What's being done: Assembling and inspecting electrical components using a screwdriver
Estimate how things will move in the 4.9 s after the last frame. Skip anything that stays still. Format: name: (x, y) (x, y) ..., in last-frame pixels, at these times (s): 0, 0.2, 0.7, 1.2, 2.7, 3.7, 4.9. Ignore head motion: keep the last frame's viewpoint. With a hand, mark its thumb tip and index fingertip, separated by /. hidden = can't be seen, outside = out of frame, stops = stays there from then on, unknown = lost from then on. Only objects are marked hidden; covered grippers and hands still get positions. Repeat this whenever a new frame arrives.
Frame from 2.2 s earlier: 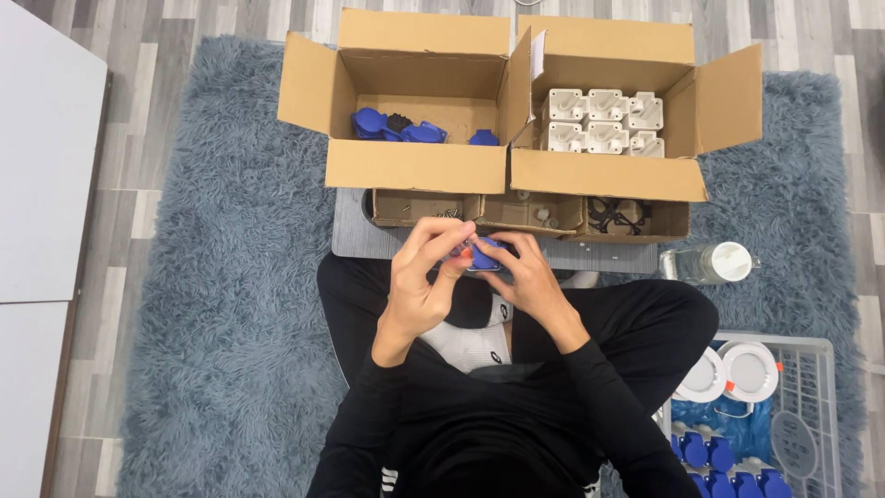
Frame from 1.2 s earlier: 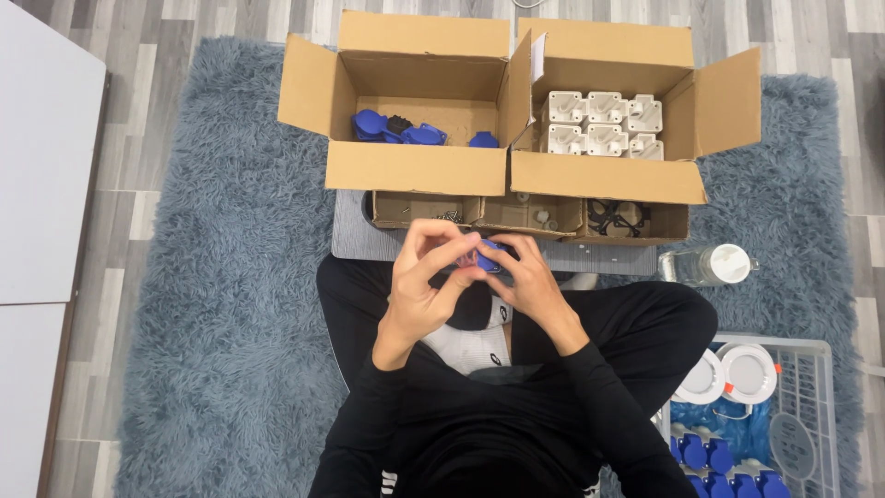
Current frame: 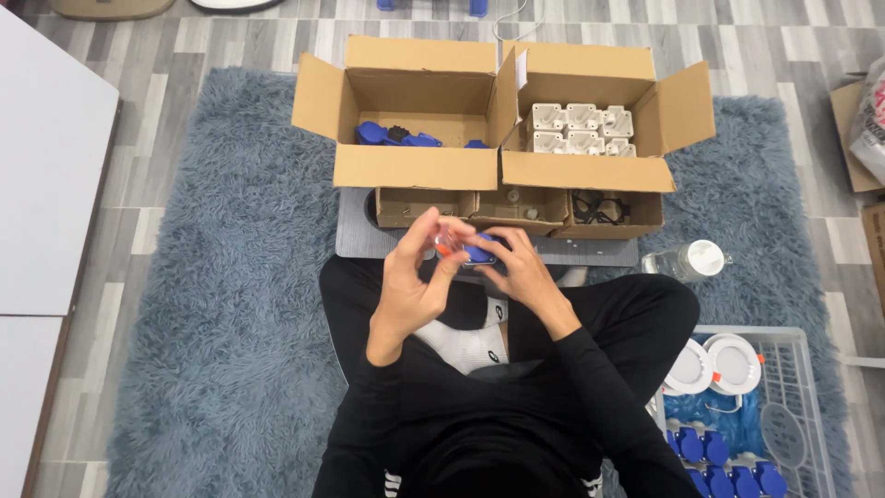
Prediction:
white socket box with blue lid: (478, 250) (475, 248) (476, 242) (476, 242) (476, 242) (472, 242) (500, 308)
orange-handled screwdriver: (447, 248) (468, 300) (499, 384) (498, 379) (500, 408) stops
left hand: (464, 253)/(435, 203) (482, 322)/(483, 274) (498, 405)/(515, 375) (504, 397)/(513, 372) (487, 313)/(488, 303) (486, 261)/(462, 228) (499, 330)/(502, 302)
right hand: (480, 266)/(473, 240) (489, 276)/(476, 238) (485, 346)/(490, 324) (494, 346)/(490, 322) (483, 343)/(490, 316) (481, 347)/(491, 316) (484, 319)/(492, 287)

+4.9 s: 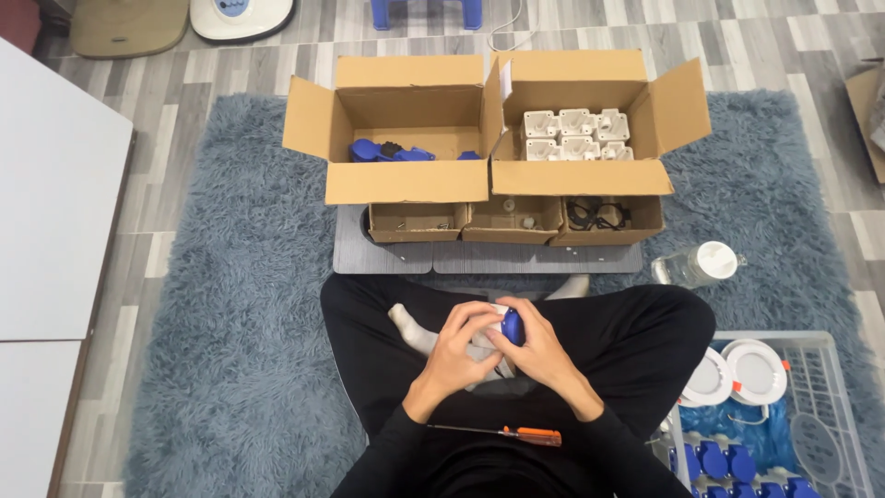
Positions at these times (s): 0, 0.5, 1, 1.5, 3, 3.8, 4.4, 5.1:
white socket box with blue lid: (505, 325) (487, 334) (492, 328) (491, 339) (498, 337) (494, 343) (500, 335) (496, 336)
left hand: (503, 348)/(504, 318) (483, 339)/(483, 302) (492, 353)/(487, 308) (489, 352)/(491, 306) (495, 365)/(495, 321) (479, 340)/(493, 311) (498, 375)/(498, 320) (488, 342)/(493, 313)
right hand: (489, 337)/(496, 303) (483, 360)/(480, 318) (495, 347)/(498, 306) (492, 362)/(492, 324) (499, 354)/(500, 306) (493, 361)/(494, 334) (503, 348)/(504, 309) (496, 357)/(500, 321)

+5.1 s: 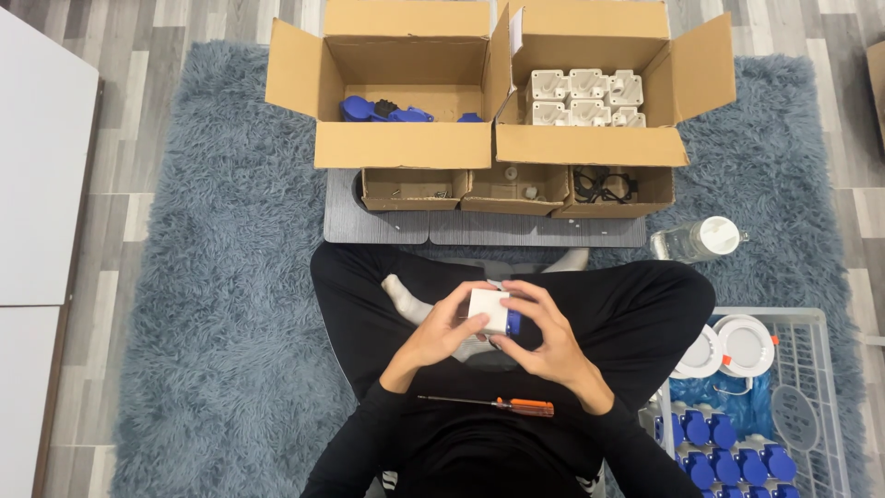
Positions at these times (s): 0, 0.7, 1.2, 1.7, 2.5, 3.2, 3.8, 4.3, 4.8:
white socket box with blue lid: (494, 313) (495, 313) (491, 314) (494, 308) (493, 312) (494, 312) (496, 319) (494, 322) (610, 323)
left hand: (485, 319)/(491, 288) (497, 345)/(491, 284) (473, 303)/(493, 294) (493, 338)/(488, 289) (485, 317)/(489, 284) (495, 341)/(489, 303) (491, 334)/(492, 291) (494, 342)/(496, 300) (475, 412)/(491, 387)
right hand: (494, 335)/(500, 299) (501, 326)/(502, 289) (496, 338)/(494, 314) (512, 316)/(503, 281) (496, 335)/(504, 290) (501, 329)/(509, 279) (497, 341)/(500, 309) (492, 343)/(495, 305) (586, 348)/(612, 310)

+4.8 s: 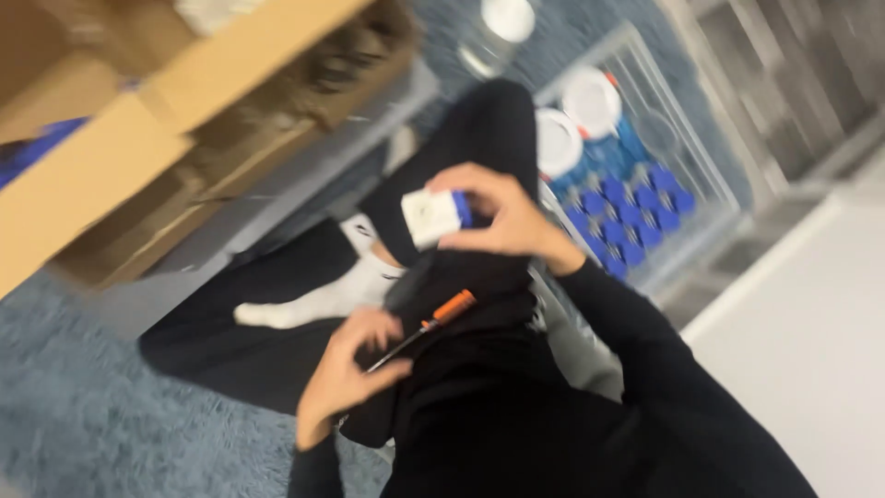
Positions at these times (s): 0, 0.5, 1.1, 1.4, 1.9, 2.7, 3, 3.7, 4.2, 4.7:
white socket box with blue lid: (436, 216) (672, 136) (664, 168) (641, 184) stops
blue socket cover: (87, 140) (87, 140) (87, 140) (87, 140) (87, 140) (93, 170) (90, 170) outside (220, 319) (247, 313)
left hand: (405, 369)/(400, 339) (408, 473)/(408, 461) (396, 408)/(396, 397) (379, 362)/(383, 354) (303, 312)/(294, 312) (100, 146)/(86, 147) (123, 160)/(115, 152) (26, 118)/outside (257, 336)/(195, 331) (288, 329)/(229, 321)
right hand: (445, 243)/(437, 193) (653, 155)/(682, 114) (641, 159)/(647, 158) (587, 200)/(604, 184) (587, 180)/(607, 184) (454, 146)/(470, 115) (455, 147)/(471, 117) (466, 147)/(479, 115) (508, 309)/(499, 302) outside

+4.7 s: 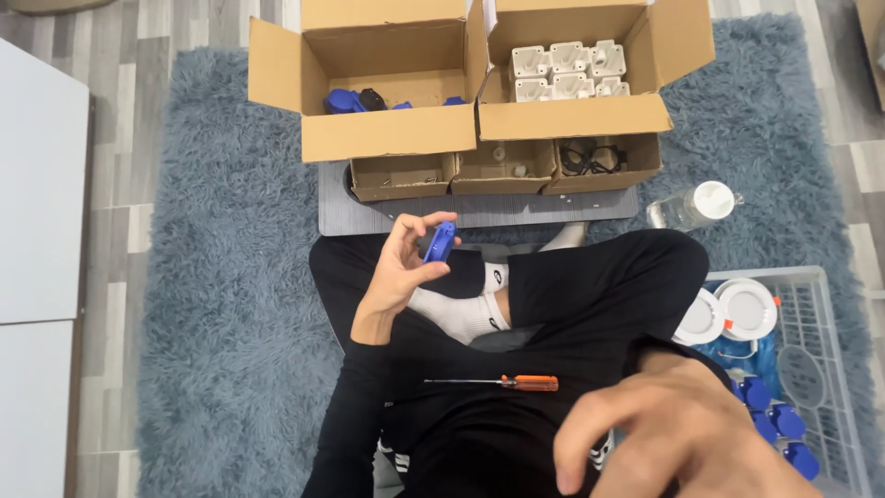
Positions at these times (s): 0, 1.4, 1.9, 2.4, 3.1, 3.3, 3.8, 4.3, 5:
blue socket cover: (440, 242) (463, 223) (463, 221) (465, 223) (463, 220) stops
black rubber gasket: hidden hidden hidden hidden (591, 176) (545, 208) (482, 255) (474, 239) (466, 215)
left hand: (446, 274)/(420, 239) (471, 245)/(471, 223) (473, 241)/(475, 219) (474, 242)/(476, 219) (473, 241)/(465, 213) (480, 248)/(471, 221) (468, 257)/(471, 257) (458, 250)/(459, 248) (453, 225)/(456, 224)
right hand: (607, 482)/outside (553, 156)/(574, 161) (574, 166)/(603, 143) (572, 170)/(602, 154) (605, 187)/(600, 177) (567, 218)/(561, 209) (494, 261)/(491, 258) (492, 251)/(488, 246) (481, 225)/(478, 222)

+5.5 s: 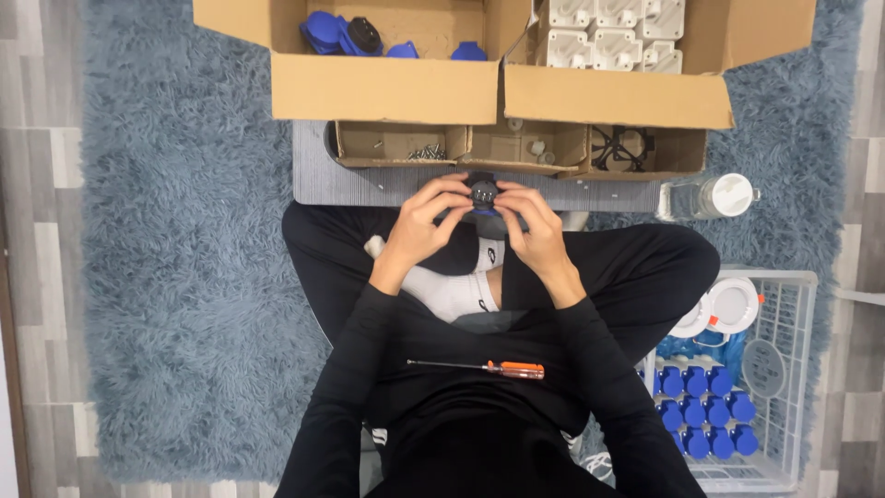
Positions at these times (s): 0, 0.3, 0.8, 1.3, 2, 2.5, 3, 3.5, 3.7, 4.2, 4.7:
blue socket cover: (483, 196) (484, 195) (487, 196) (481, 189) (481, 207) (480, 246) (472, 269) (416, 254) (395, 240) (394, 230) (388, 240)
black rubber gasket: (483, 191) (484, 190) (486, 192) (480, 184) (480, 202) (479, 245) (472, 269) (420, 253) (400, 239) (400, 230) (394, 239)
white plastic socket base: (570, 11) (570, 11) (570, 11) (570, 11) (570, 11) (570, 11) (570, 11) (570, 11) (570, 11) outside (642, 27)
left hand: (468, 204)/(471, 204) (469, 205)/(471, 206) (465, 207)/(469, 208) (482, 208)/(468, 169) (480, 224)/(469, 185) (476, 262)/(480, 233) (455, 264)/(451, 249) (397, 244)/(400, 254) (380, 230)/(381, 242) (385, 229)/(380, 233) (388, 254)/(372, 236)
right hand: (499, 202)/(494, 200) (498, 202)/(496, 200) (502, 207)/(501, 205) (497, 202)/(496, 201) (499, 215)/(498, 203) (500, 234)/(498, 229) (491, 257)/(487, 252) (486, 191)/(482, 189) (576, 20)/(587, 11) (584, 25)/(599, 5) (695, 25)/(670, 11)

